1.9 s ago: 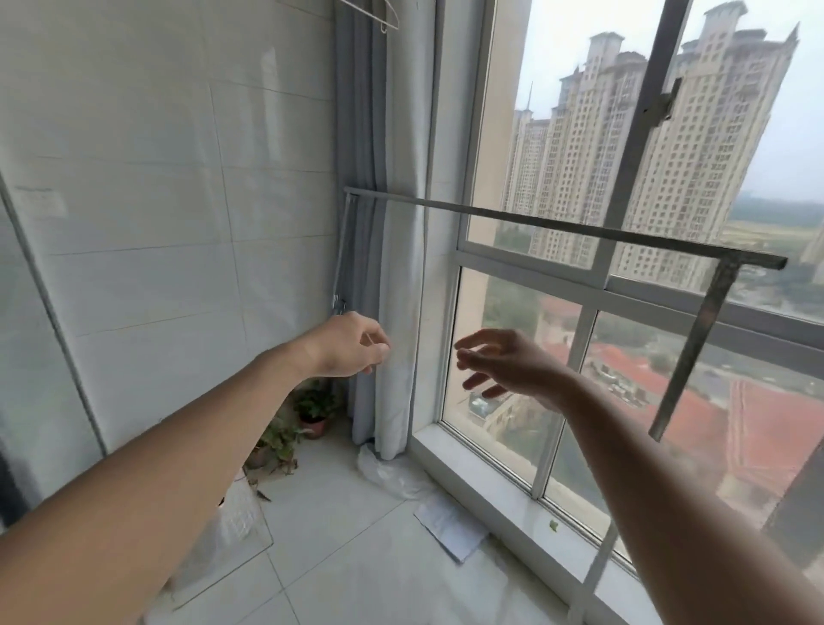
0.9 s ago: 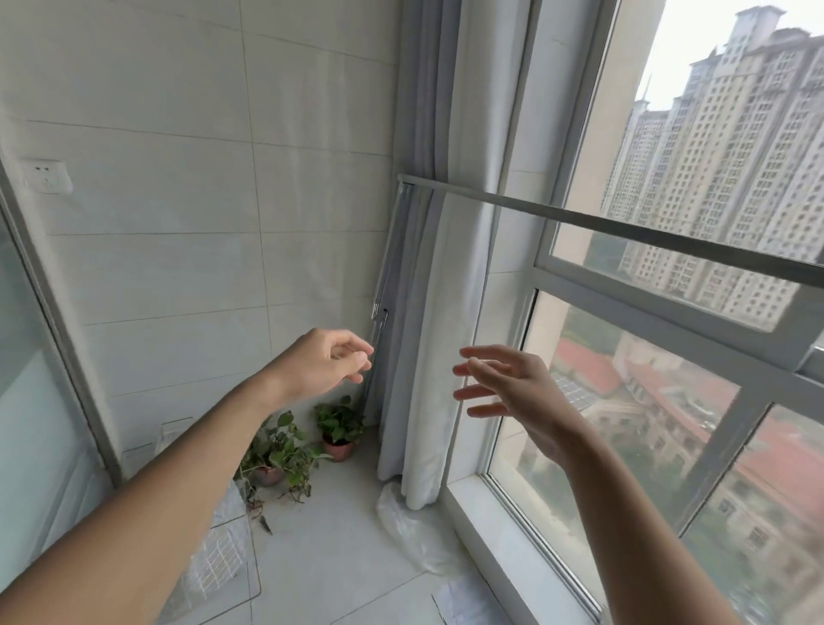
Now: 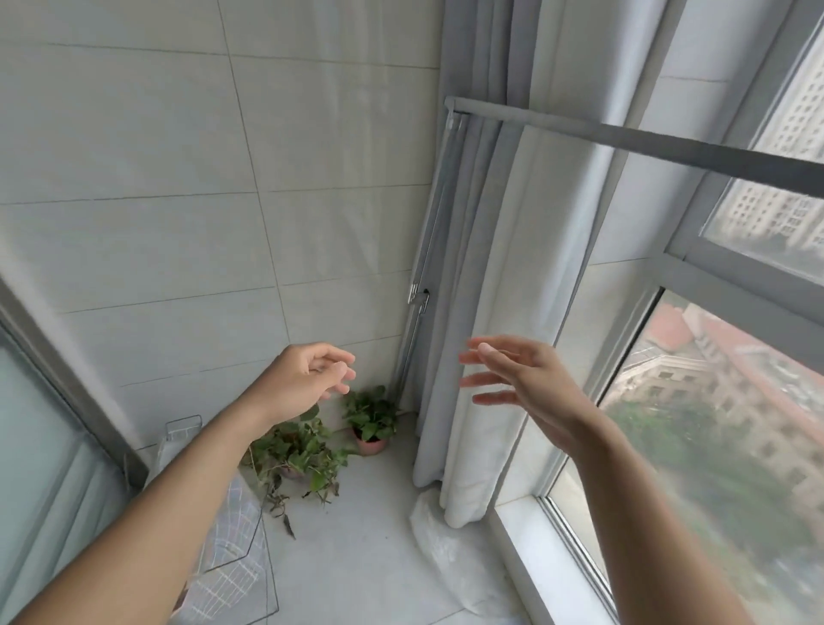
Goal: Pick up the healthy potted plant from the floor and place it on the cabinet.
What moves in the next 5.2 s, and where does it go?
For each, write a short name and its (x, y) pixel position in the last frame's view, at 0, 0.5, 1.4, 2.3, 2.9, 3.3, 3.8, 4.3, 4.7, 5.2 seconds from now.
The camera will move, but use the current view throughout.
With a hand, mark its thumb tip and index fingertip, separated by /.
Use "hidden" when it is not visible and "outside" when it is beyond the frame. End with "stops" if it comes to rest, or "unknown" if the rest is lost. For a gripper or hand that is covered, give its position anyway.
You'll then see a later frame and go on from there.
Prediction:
left hand: (340, 364)/(354, 361) (335, 332)/(346, 329) (316, 299)/(323, 300) (334, 368)/(339, 368) (351, 420)/(355, 419) (352, 446)/(356, 445) (350, 439)/(351, 441) (351, 435)/(352, 435) (353, 434)/(357, 427) (348, 440)/(354, 437)
right hand: (482, 346)/(468, 343) (448, 309)/(437, 310) (395, 280)/(388, 283) (395, 337)/(391, 343) (385, 397)/(382, 403) (375, 442)/(374, 446) (381, 444)/(379, 447) (384, 442)/(382, 444) (384, 442)/(381, 442) (394, 445)/(387, 443)

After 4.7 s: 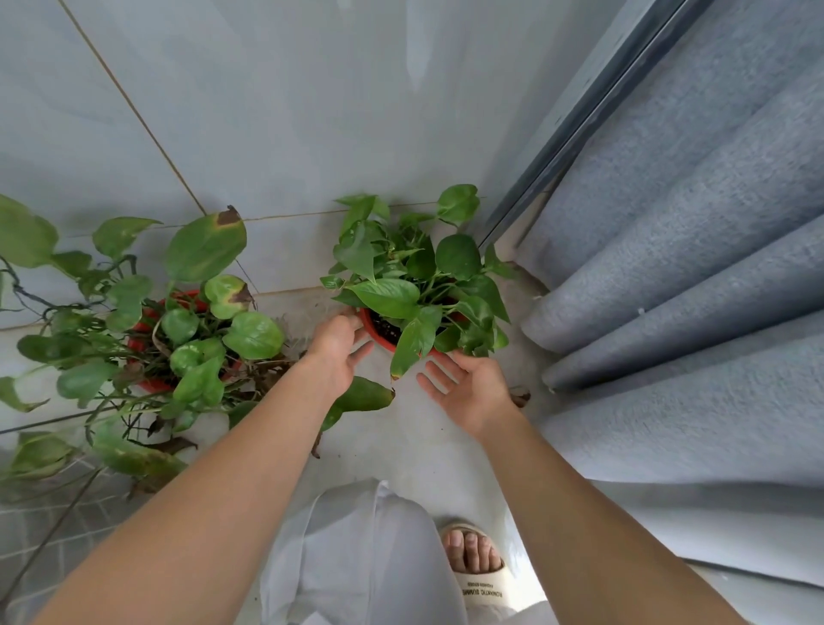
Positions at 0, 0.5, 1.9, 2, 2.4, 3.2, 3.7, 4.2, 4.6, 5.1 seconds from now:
healthy green pothos in a red pot: (415, 291) (417, 317) (443, 146) (453, 85) outside outside outside outside outside hidden
left hand: (360, 324)/(374, 307) (344, 339)/(365, 331) (328, 208)/(369, 184) (321, 174)/(355, 111) (321, 60)/outside (250, 106)/(325, 105) (222, 26)/(372, 107) (279, 62)/(413, 151) (333, 128)/(410, 136) unknown
right hand: (448, 359)/(438, 349) (476, 369)/(456, 360) (530, 228)/(513, 217) (564, 185)/(542, 155) (626, 95)/(590, 85) (623, 69)/(561, 51) (544, 111)/(461, 134) (514, 130)/(414, 139) (524, 118)/(433, 110) unknown

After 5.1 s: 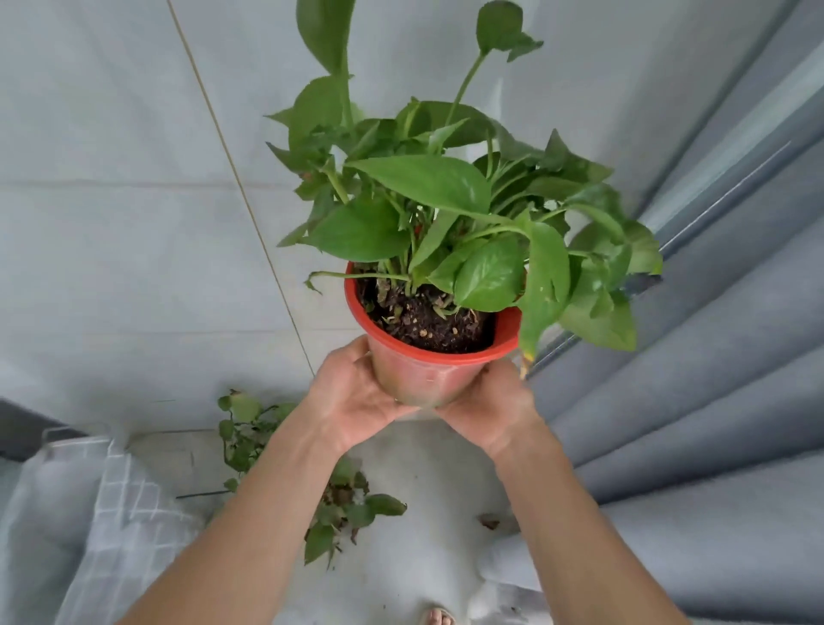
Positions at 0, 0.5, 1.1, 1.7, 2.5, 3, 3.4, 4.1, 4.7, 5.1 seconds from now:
healthy green pothos in a red pot: (440, 268) outside hidden hidden hidden hidden hidden hidden hidden hidden
left hand: (389, 341)/(418, 330) outside unknown
right hand: (470, 337)/(430, 321) outside unknown

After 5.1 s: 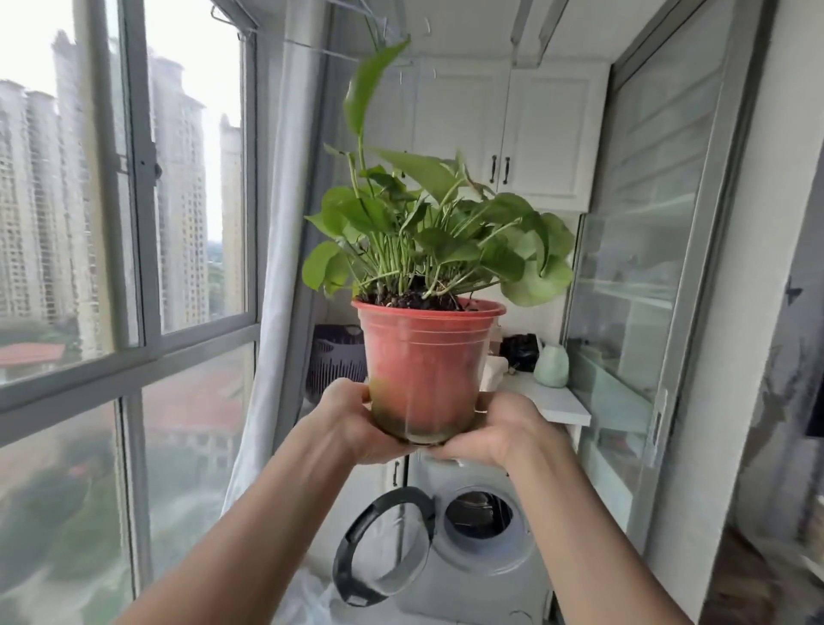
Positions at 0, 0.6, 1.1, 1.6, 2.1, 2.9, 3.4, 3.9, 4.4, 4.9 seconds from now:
healthy green pothos in a red pot: (429, 299) (421, 276) (416, 258) (405, 268) (413, 271) (444, 268) (425, 255) (399, 247) (393, 241) (407, 232)
left hand: (382, 400)/(431, 397) (392, 339)/(425, 341) (393, 305)/(416, 305) (384, 306)/(401, 309) (393, 305)/(407, 307) (424, 291)/(437, 290) (425, 275)/(419, 274) (401, 268)/(392, 263) (397, 261)/(391, 258) (410, 249)/(400, 246)
right hand: (463, 410)/(428, 408) (437, 345)/(421, 349) (429, 307)/(417, 313) (415, 309)/(403, 312) (421, 310)/(409, 312) (452, 298)/(440, 296) (434, 284)/(421, 282) (413, 270)/(403, 271) (401, 256)/(399, 254) (408, 252)/(412, 245)

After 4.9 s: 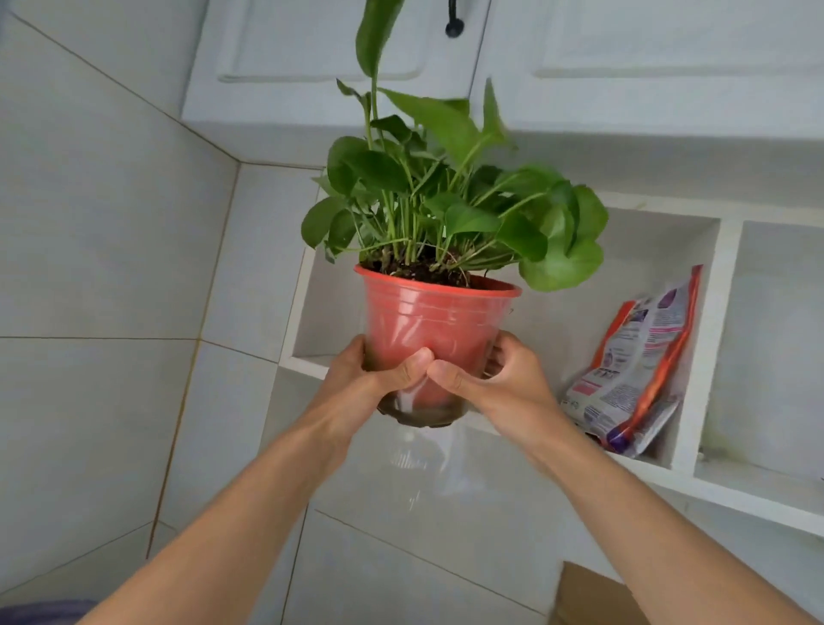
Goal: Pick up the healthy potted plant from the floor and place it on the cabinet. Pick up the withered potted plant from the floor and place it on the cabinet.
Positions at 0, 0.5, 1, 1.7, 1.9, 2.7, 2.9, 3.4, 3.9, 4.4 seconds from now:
healthy green pothos in a red pot: (438, 271) (456, 281) (459, 283) (418, 279) (409, 278) (396, 278) (395, 278) (395, 279) (413, 285) (413, 285)
left hand: (437, 358)/(405, 331) (446, 342)/(421, 331) (453, 347)/(399, 306) (393, 337)/(368, 325) (383, 335)/(358, 323) (371, 345)/(347, 321) (372, 345)/(346, 322) (371, 347)/(353, 325) (344, 395)/(335, 381) (495, 489)/(459, 449)
right hand: (428, 368)/(454, 332) (445, 359)/(462, 331) (456, 388)/(466, 353) (401, 361)/(420, 345) (394, 356)/(409, 349) (381, 357)/(393, 357) (384, 369)/(397, 358) (390, 368)/(397, 354) (442, 425)/(439, 373) (667, 574)/(625, 495)

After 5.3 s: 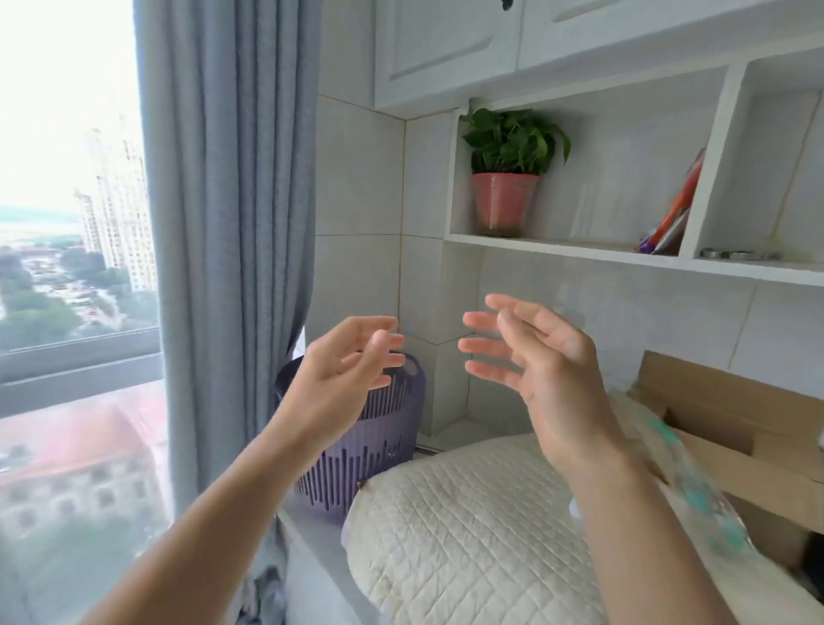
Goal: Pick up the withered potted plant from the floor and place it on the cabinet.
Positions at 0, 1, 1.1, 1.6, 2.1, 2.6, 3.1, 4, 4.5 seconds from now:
right hand: (503, 313)/(488, 302) outside unknown

